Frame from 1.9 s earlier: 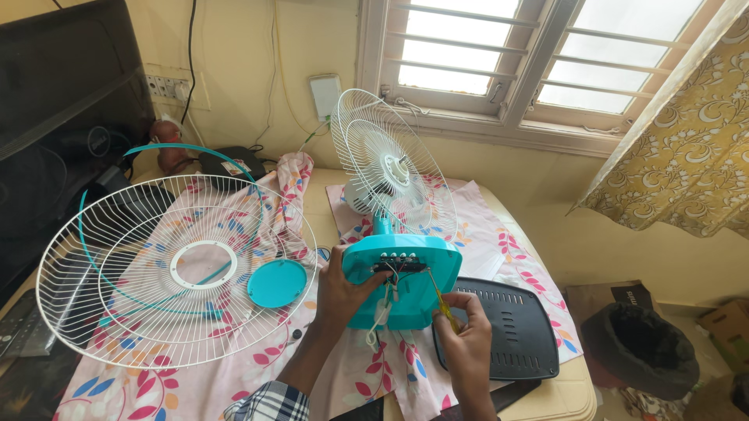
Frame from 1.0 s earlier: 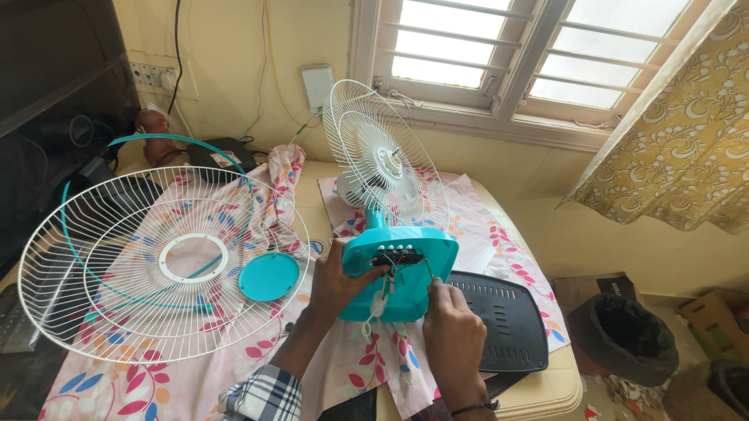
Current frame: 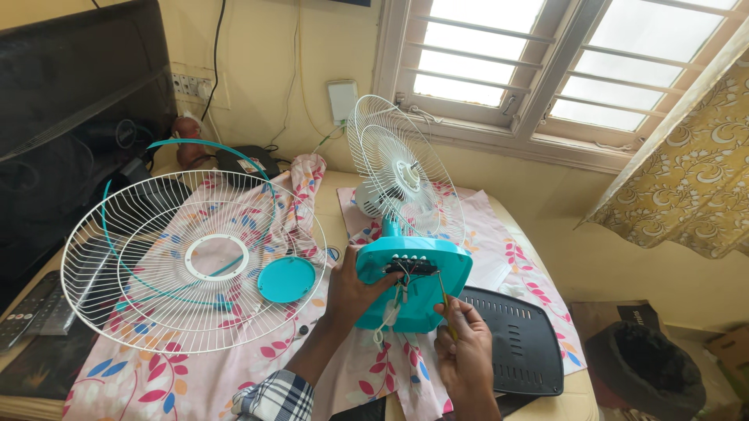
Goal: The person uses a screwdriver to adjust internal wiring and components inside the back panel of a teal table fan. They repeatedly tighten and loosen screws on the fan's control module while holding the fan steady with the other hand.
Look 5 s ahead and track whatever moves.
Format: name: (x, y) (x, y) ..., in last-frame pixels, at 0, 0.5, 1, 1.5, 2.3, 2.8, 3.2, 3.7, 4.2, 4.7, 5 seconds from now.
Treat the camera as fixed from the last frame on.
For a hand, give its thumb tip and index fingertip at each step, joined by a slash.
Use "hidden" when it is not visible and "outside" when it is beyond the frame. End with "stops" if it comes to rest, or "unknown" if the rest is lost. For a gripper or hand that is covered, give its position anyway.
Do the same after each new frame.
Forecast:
yellow-handled screwdriver: (447, 306) (445, 309) (423, 311) (398, 304) (390, 294) (391, 304) (390, 295) (391, 300) (395, 304) (387, 294) (392, 300)
right hand: (458, 304)/(450, 301) (455, 309)/(448, 302) (422, 325)/(424, 300) (400, 318)/(401, 294) (390, 320)/(391, 290) (395, 306)/(389, 297) (388, 311)/(394, 293) (398, 305)/(397, 294) (388, 312)/(390, 299) (388, 308)/(389, 291) (400, 301)/(395, 292)

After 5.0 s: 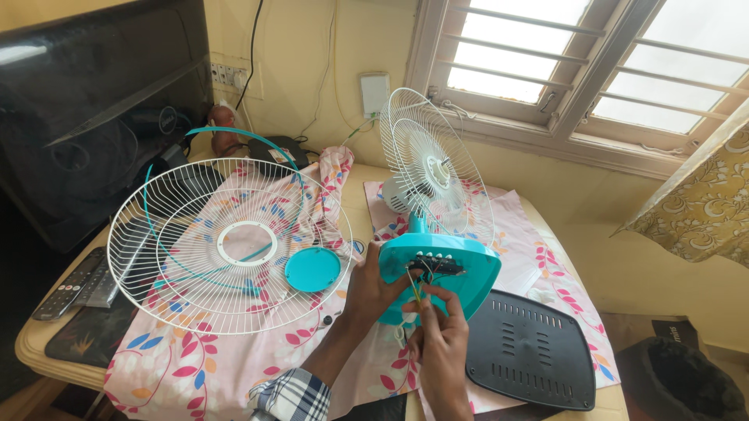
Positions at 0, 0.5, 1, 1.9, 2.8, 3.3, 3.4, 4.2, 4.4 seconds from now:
right hand: (425, 302)/(420, 292) (412, 314)/(418, 305) (408, 313)/(418, 298) (410, 311)/(415, 306) (431, 302)/(420, 301) (420, 306)/(428, 298) (419, 310)/(428, 294) (428, 302)/(425, 301) (417, 309)/(423, 300)

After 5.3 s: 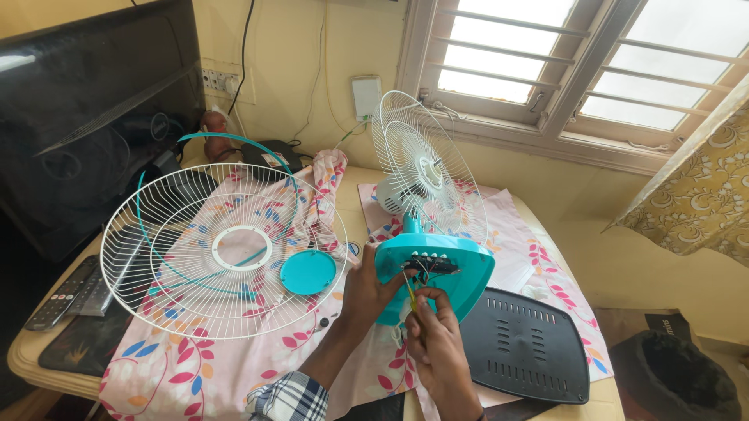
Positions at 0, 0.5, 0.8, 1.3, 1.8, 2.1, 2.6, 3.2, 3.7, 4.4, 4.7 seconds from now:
right hand: (424, 299)/(415, 296) (414, 310)/(418, 296) (408, 308)/(413, 292) (418, 302)/(411, 299) (403, 309)/(410, 300) (407, 312)/(413, 295) (413, 302)/(408, 298) (411, 307)/(415, 300) (414, 323)/(413, 292) (415, 293)/(413, 295) (419, 297)/(418, 292)

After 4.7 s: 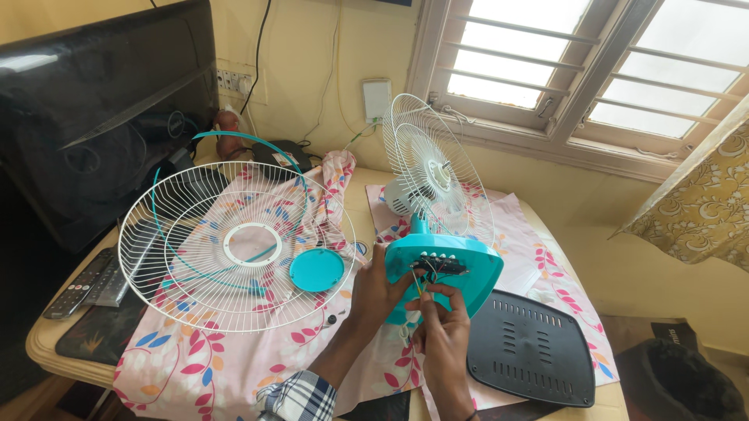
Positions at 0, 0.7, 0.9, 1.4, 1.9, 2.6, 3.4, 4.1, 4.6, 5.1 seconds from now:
right hand: (427, 295)/(427, 291) (419, 314)/(422, 296) (420, 312)/(428, 286) (422, 309)/(427, 281) (430, 299)/(414, 288) (414, 310)/(419, 304) (427, 296)/(421, 291) (422, 306)/(417, 300) (416, 307)/(427, 287) (423, 297)/(407, 288)

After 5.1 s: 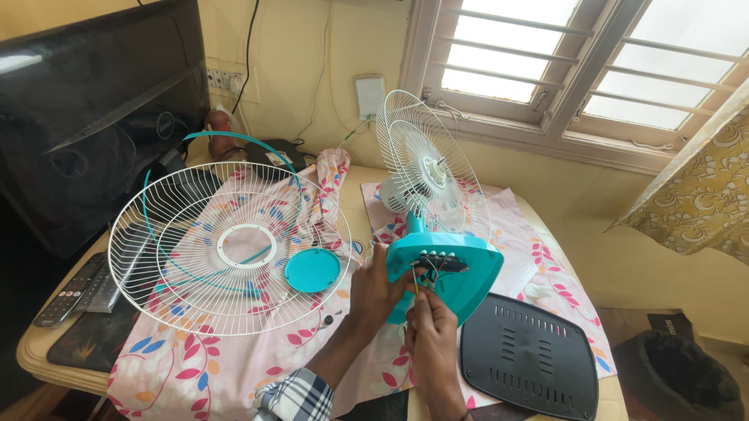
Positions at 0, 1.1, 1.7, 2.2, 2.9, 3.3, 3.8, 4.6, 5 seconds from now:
right hand: (421, 296)/(405, 287) (419, 308)/(427, 291) (421, 290)/(418, 285) (433, 293)/(421, 296) (418, 299)/(425, 285) (407, 306)/(416, 281) (420, 308)/(419, 272) (424, 291)/(414, 277) (427, 293)/(417, 297)

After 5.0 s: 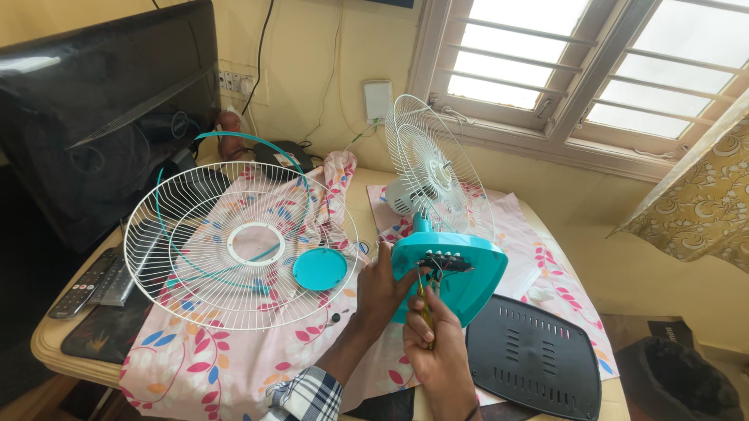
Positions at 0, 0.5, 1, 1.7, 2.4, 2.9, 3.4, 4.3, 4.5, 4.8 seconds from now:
yellow-handled screwdriver: (423, 301) (420, 283) (423, 285) (423, 301) (421, 282) (423, 287) (456, 317) (450, 322) (448, 326) (443, 338)
left hand: (426, 267)/(394, 248) (426, 269)/(393, 252) (424, 267)/(391, 252) (428, 267)/(391, 245) (428, 267)/(393, 253) (426, 268)/(393, 253) (425, 269)/(390, 253) (360, 301)/(370, 290) (352, 312)/(365, 298) (357, 319)/(365, 314)
right hand: (433, 292)/(423, 296) (421, 300)/(425, 285) (426, 288)/(419, 288) (428, 295)/(422, 295) (420, 298)/(426, 287) (425, 292)/(418, 287) (455, 325)/(452, 313) (449, 335)/(449, 321) (447, 336)/(450, 323) (439, 340)/(446, 325)

